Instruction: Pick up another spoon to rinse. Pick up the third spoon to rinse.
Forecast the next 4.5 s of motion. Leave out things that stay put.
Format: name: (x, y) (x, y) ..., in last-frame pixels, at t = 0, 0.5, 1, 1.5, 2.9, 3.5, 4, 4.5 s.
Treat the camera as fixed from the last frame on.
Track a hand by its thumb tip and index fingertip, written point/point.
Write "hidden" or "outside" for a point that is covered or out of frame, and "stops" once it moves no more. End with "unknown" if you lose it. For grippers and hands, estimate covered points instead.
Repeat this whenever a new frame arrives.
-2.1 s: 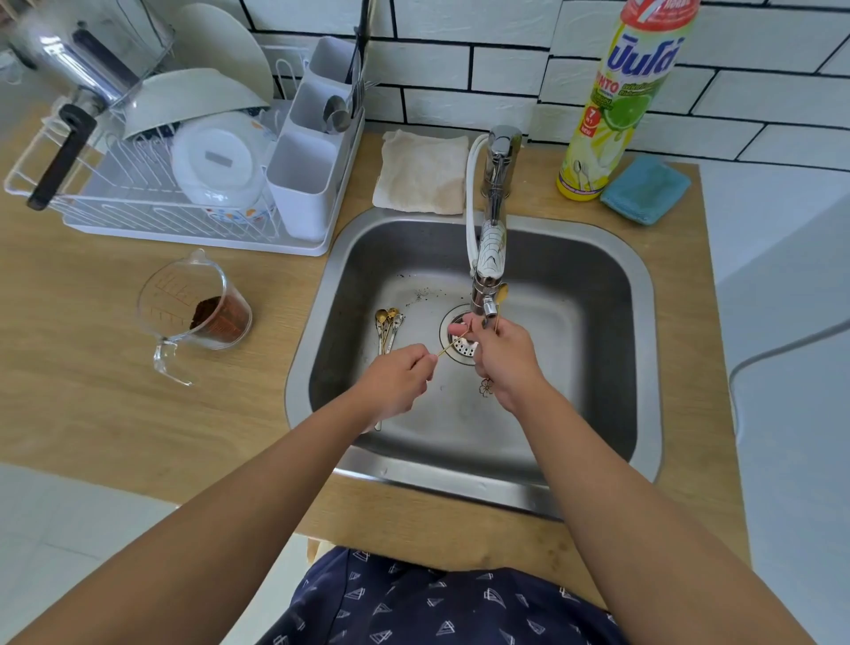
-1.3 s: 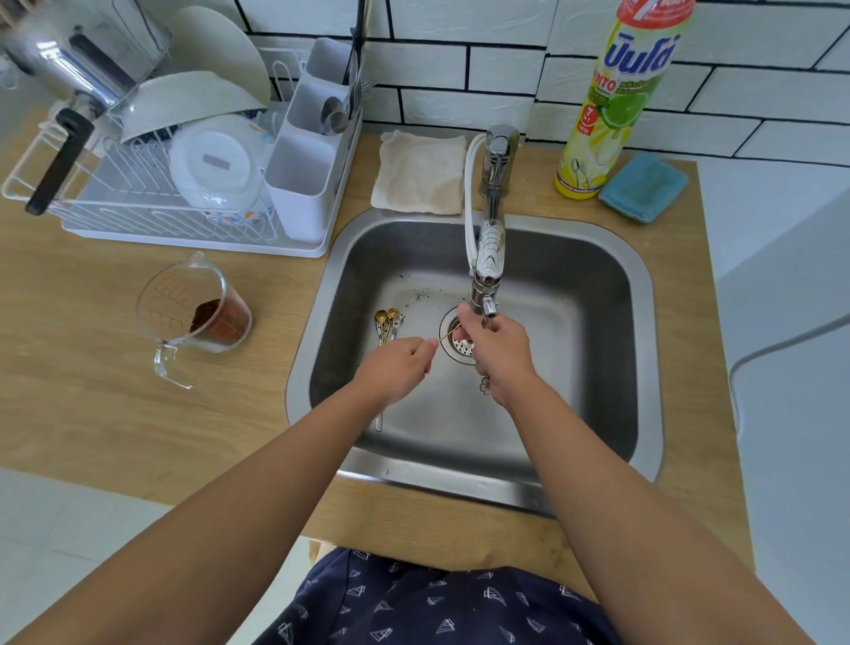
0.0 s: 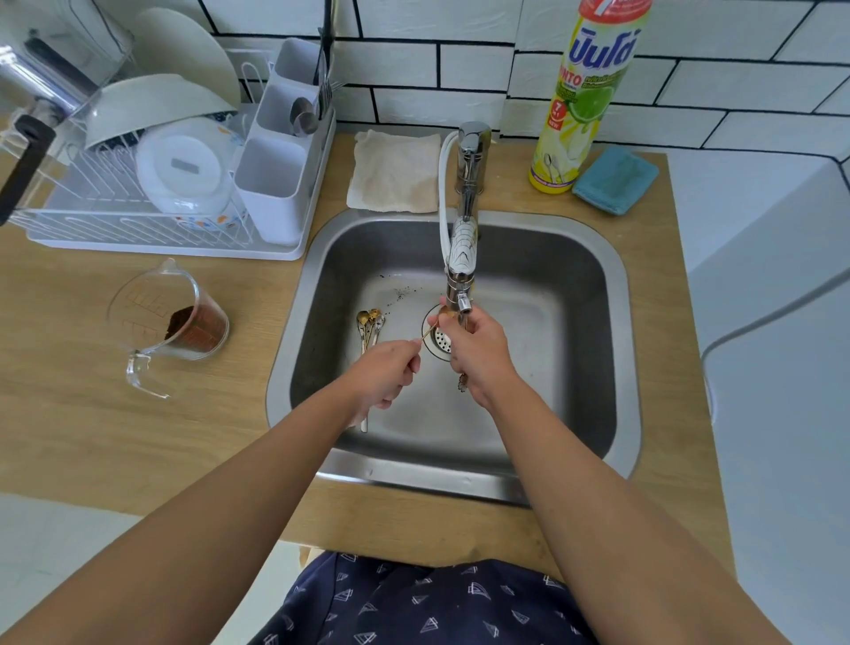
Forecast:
gold flower-handled spoon: (465, 343) (468, 338) (466, 345) (473, 338) (523, 329) (525, 333) (513, 343) (480, 345)
gold flower-handled spoon: (420, 342) (419, 343) (415, 345) (421, 348) (482, 314) (522, 331) (513, 346) (480, 349)
long white spoon: hidden hidden hidden hidden hidden hidden (367, 370) (415, 392)
left hand: (416, 338)/(414, 369) (416, 344)/(409, 363) (413, 347)/(411, 371) (420, 343)/(418, 365) (449, 322)/(467, 337) (416, 360)/(401, 366) (364, 372)/(354, 365) (427, 381)/(423, 387)
right hand: (442, 318)/(435, 312) (442, 314)/(431, 304) (437, 316)/(430, 307) (451, 313)/(439, 320) (499, 298)/(497, 306) (520, 309)/(497, 318) (505, 319)/(489, 322) (443, 334)/(456, 321)

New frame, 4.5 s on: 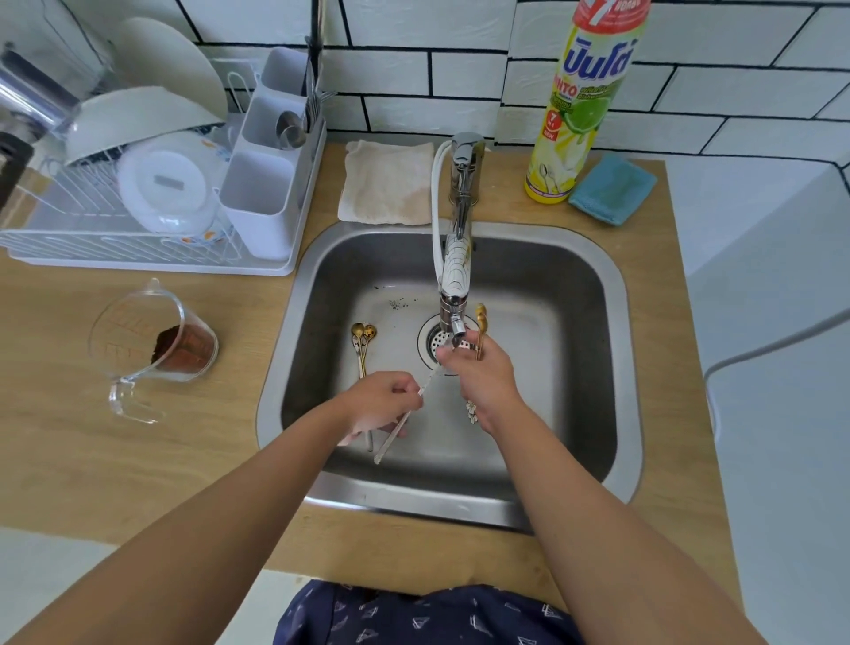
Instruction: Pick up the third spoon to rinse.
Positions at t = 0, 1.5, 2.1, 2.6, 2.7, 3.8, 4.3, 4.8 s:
gold flower-handled spoon: (477, 360) (471, 349) (472, 357) (470, 356) (465, 357) (552, 338) (495, 359) (491, 357)
gold flower-handled spoon: (477, 364) (471, 355) (472, 362) (468, 362) (464, 362) (549, 342) (493, 364) (491, 363)
long white spoon: (410, 410) (413, 384) (409, 382) (411, 380) (409, 381) (507, 326) (442, 352) (439, 353)
left hand: (422, 398)/(419, 405) (430, 364)/(425, 391) (424, 359)/(416, 390) (430, 360)/(429, 392) (427, 359)/(427, 392) (468, 341)/(474, 353) (416, 359)/(423, 384) (424, 362)/(422, 381)
right hand: (439, 350)/(451, 335) (455, 329)/(443, 333) (439, 340)/(442, 336) (445, 332)/(437, 343) (436, 340)/(431, 337) (533, 308)/(519, 313) (459, 336)/(458, 343) (454, 333)/(452, 340)

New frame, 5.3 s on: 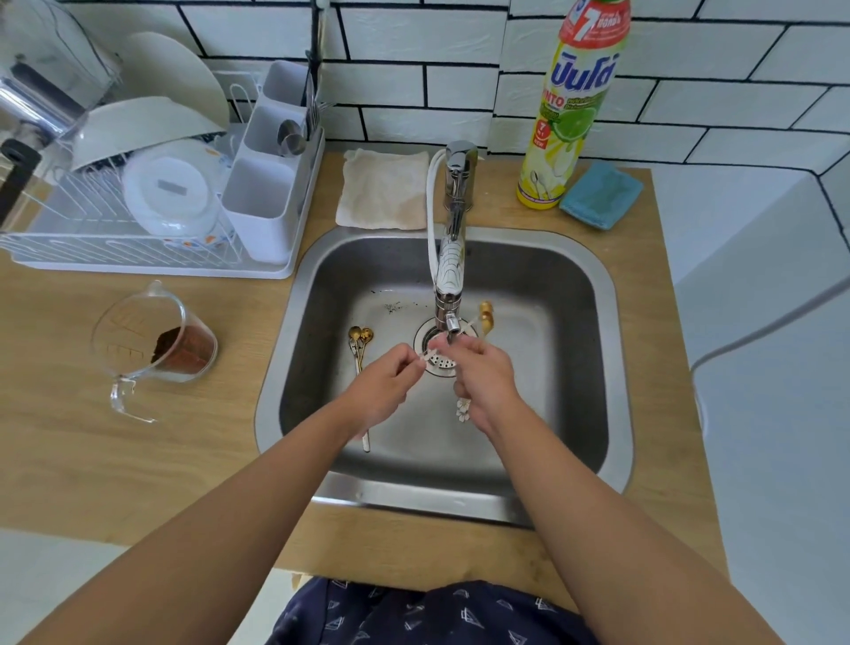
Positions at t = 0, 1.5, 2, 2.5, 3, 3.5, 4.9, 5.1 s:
gold flower-handled spoon: (475, 359) (536, 343) (480, 355) (496, 356) (473, 354) (467, 361) (496, 351) (538, 339)
gold flower-handled spoon: (475, 366) (534, 348) (479, 362) (495, 362) (473, 361) (469, 368) (495, 356) (536, 344)
long white spoon: (417, 362) (494, 329) (435, 347) (430, 366) (407, 379) (409, 377) (442, 352) (490, 322)
left hand: (425, 359)/(417, 377) (461, 342)/(460, 361) (424, 348)/(426, 373) (422, 373)/(426, 389) (409, 372)/(399, 403) (410, 369)/(386, 403) (419, 364)/(423, 386) (434, 331)/(447, 347)
right hand: (439, 340)/(441, 346) (512, 310)/(508, 317) (442, 341)/(448, 340) (463, 332)/(465, 338) (454, 337)/(437, 348) (440, 341)/(434, 338) (465, 327)/(465, 341) (516, 309)/(510, 317)

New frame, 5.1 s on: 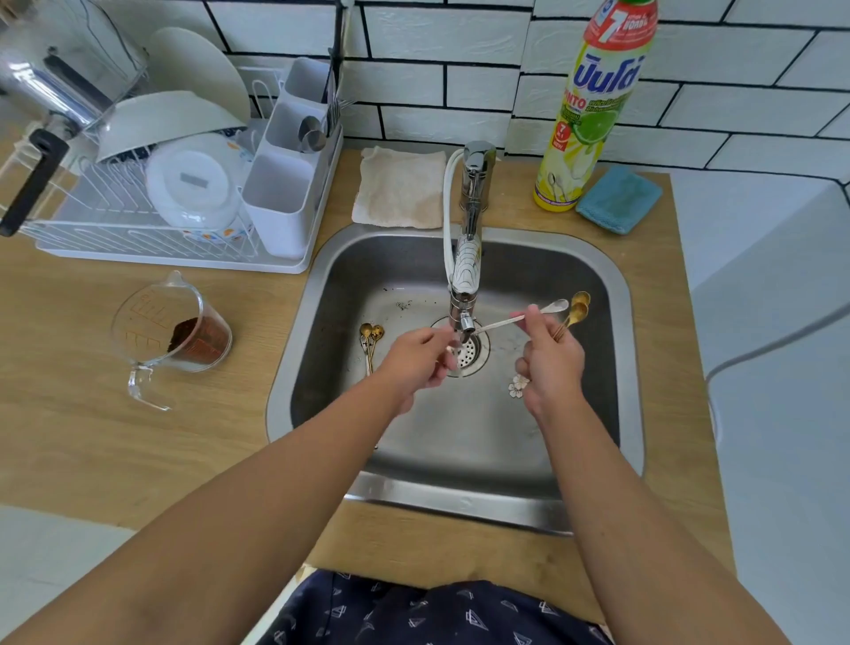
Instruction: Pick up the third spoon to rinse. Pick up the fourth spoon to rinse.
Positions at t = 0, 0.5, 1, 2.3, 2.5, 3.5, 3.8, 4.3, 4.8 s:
gold flower-handled spoon: (550, 342) (545, 343) (527, 354) (476, 360) (475, 359) (476, 362) (476, 368) (479, 361) (473, 370)
gold flower-handled spoon: (547, 347) (542, 350) (525, 360) (474, 367) (473, 366) (475, 368) (474, 373) (477, 368) (471, 375)
long white spoon: (502, 323) (510, 327) (538, 339) (474, 342) (474, 342) (474, 348) (472, 356) (476, 348) (469, 353)
long white spoon: (369, 374) (369, 374) (369, 374) (422, 384) (421, 387) (419, 394) (418, 391) (423, 390) (415, 392)
left hand: (445, 330)/(458, 347) (459, 344)/(458, 358) (427, 360)/(418, 381) (430, 375)/(429, 381) (425, 375)/(432, 384) (434, 372)/(436, 383) (428, 369)/(432, 379) (440, 372)/(443, 383) (432, 370)/(433, 383)
right hand: (528, 311)/(522, 319) (521, 315)/(508, 323) (528, 326)/(509, 340) (438, 342)/(445, 336) (454, 335)/(443, 340) (442, 344)/(445, 336) (449, 346)/(442, 349) (458, 333)/(447, 338) (443, 338)/(429, 354)

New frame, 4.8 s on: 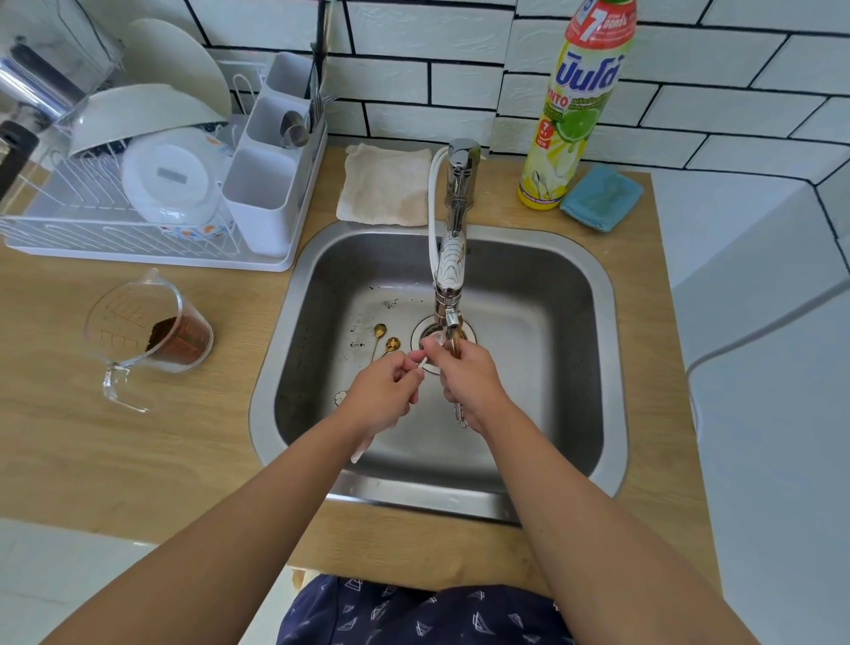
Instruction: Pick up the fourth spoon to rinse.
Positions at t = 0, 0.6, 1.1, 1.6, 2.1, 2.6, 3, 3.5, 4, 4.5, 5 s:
gold flower-handled spoon: (460, 367) (517, 351) (544, 345) (481, 352) (467, 364) (486, 356) (465, 365) (525, 341) (512, 333) (510, 332) (481, 348)
gold flower-handled spoon: (458, 372) (515, 356) (540, 349) (480, 357) (466, 369) (485, 361) (465, 372) (523, 347) (509, 338) (508, 337) (480, 353)
long white spoon: (456, 350) (521, 333) (551, 327) (482, 330) (462, 350) (487, 336) (459, 348) (530, 323) (516, 313) (511, 314) (476, 326)
long white spoon: (401, 388) (464, 349) (493, 330) (430, 360) (417, 359) (423, 361) (413, 363) (480, 330) (475, 322) (474, 322) (431, 354)
left hand: (419, 368)/(420, 381) (443, 359)/(447, 371) (460, 338)/(454, 360) (422, 360)/(429, 378) (426, 356)/(424, 372) (426, 363)/(414, 380) (424, 359)/(413, 372) (467, 323)/(460, 358) (454, 321)/(448, 359) (454, 336)/(463, 351) (436, 342)/(431, 364)
right hand: (430, 336)/(416, 352) (497, 317)/(479, 324) (527, 308)/(510, 314) (448, 331)/(445, 337) (428, 343)/(424, 350) (446, 334)/(447, 337) (427, 343)/(421, 350) (511, 310)/(494, 318) (495, 302)/(485, 307) (495, 304)/(482, 306) (456, 327)/(446, 331)

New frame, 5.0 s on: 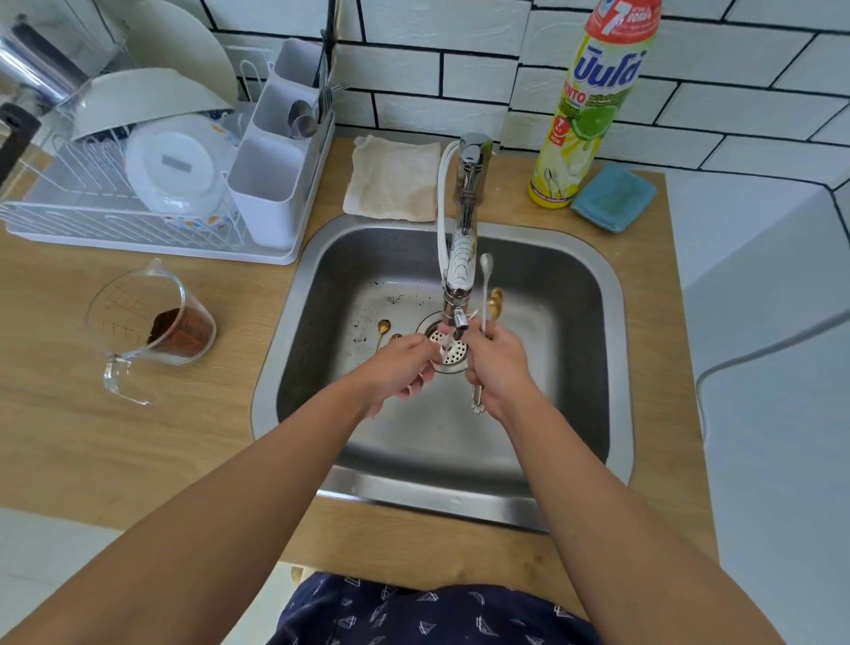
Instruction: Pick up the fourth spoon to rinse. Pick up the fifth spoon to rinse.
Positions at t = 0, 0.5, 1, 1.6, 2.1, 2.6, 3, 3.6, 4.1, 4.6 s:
gold flower-handled spoon: (487, 348) (473, 354) (480, 351) (480, 352) (470, 358) (483, 358) (502, 352) (514, 366) (483, 363) (471, 357)
gold flower-handled spoon: (486, 354) (472, 359) (478, 357) (478, 359) (469, 363) (480, 364) (499, 358) (512, 370) (481, 368) (469, 362)
long white spoon: (483, 326) (469, 339) (474, 335) (478, 329) (467, 339) (485, 336) (515, 326) (522, 341) (487, 340) (472, 335)
long white spoon: (437, 354) (407, 378) (415, 375) (411, 375) (408, 377) (469, 350) (498, 351) (509, 369) (479, 367) (469, 364)
gold flower-handled spoon: (373, 367) (373, 367) (373, 367) (373, 367) (373, 367) (373, 367) (373, 367) (377, 357) (422, 364) (424, 368)
left hand: (442, 341)/(437, 364) (411, 369)/(409, 396) (422, 365)/(419, 392) (415, 364)/(409, 385) (424, 374)/(412, 382) (438, 375)/(449, 381) (469, 370)/(444, 384) (367, 365)/(365, 363) (424, 365)/(431, 370) (426, 365)/(432, 377)
right hand: (463, 326)/(453, 331) (442, 337)/(438, 339) (445, 333)/(444, 338) (461, 325)/(443, 327) (439, 331)/(430, 340) (468, 320)/(451, 338) (506, 315)/(480, 335) (502, 326)/(491, 337) (450, 335)/(458, 326) (449, 329)/(442, 330)

